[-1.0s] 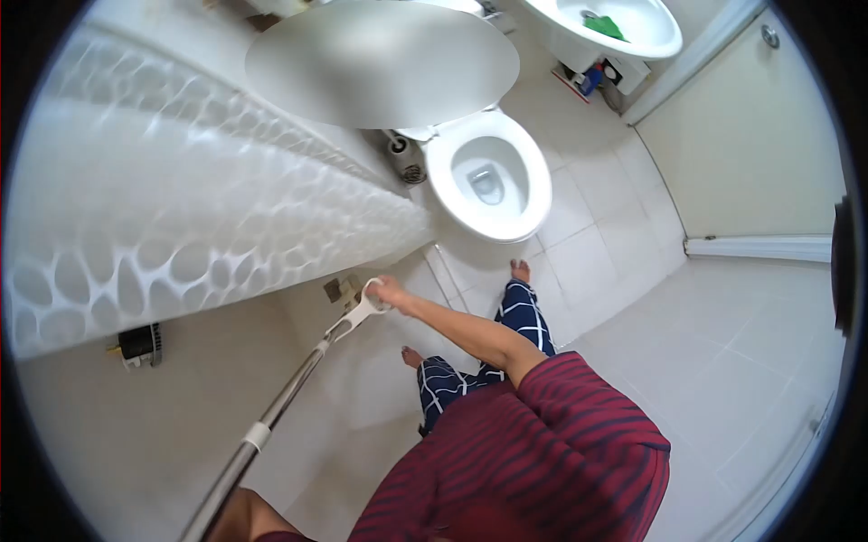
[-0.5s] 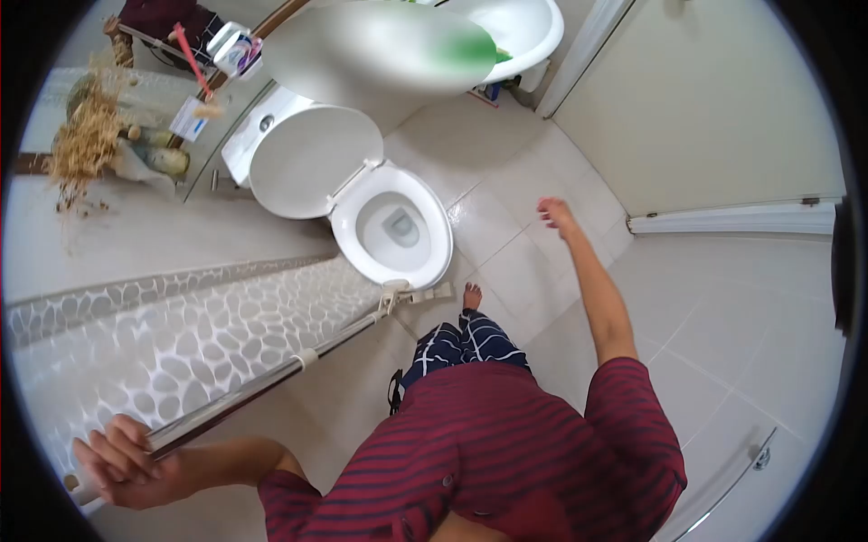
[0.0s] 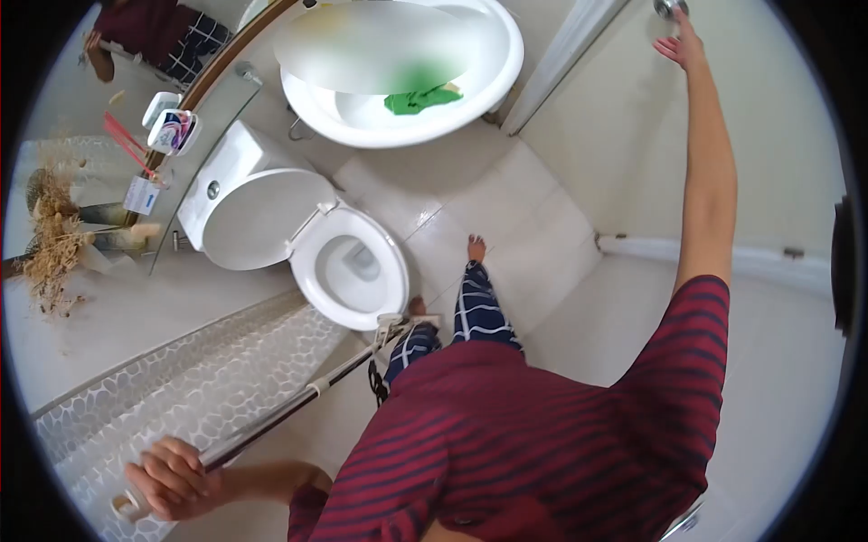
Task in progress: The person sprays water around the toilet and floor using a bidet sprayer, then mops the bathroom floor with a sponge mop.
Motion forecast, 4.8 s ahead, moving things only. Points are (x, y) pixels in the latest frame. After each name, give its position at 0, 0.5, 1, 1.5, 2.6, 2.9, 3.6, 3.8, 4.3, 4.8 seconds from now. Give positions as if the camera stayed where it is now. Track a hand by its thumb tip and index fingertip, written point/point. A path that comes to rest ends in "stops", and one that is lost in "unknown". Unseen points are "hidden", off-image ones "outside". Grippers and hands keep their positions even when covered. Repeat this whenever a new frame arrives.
sponge mop with metal handle: (321, 383) (406, 280) (332, 219) (493, 342) (494, 272) (452, 317) (495, 272) (461, 330) (481, 330) (493, 326)
white door with silver knob: (665, 142) (657, 133) (646, 238) (664, 335) (614, 332) stops
left hand: (149, 490)/(161, 491) (231, 509)/(234, 489) (241, 375)/(237, 358) (475, 375)/(446, 358) (411, 144)/(419, 113) (413, 141)/(421, 117) (411, 144)/(413, 121) stops
right hand: (673, 12)/(672, 29) (668, 5)/(651, 2) (675, 263)/(664, 249) (646, 466)/(654, 463) (447, 356)/(458, 350) (392, 415)/(405, 408) (444, 345)/(457, 343) (394, 411)/(407, 409) (420, 400)/(433, 400) (429, 401)/(441, 400)

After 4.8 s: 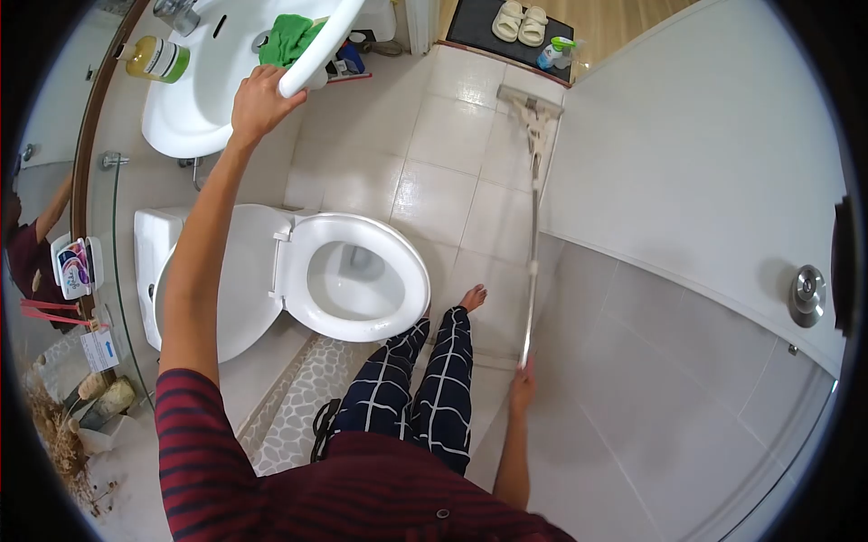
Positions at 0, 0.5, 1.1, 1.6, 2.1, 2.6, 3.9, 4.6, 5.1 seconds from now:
sponge mop with metal handle: (534, 244) (496, 286) (448, 217) (438, 169) (456, 223) (426, 210) (457, 215) (489, 211) (458, 215)
right hand: (517, 367)/(529, 358) (477, 426)/(491, 412) (422, 345)/(443, 322) (414, 293)/(434, 270) (462, 365)/(477, 335) (492, 351)/(490, 313) (590, 284)/(589, 268) (599, 306)/(610, 300) (554, 323)/(563, 335)

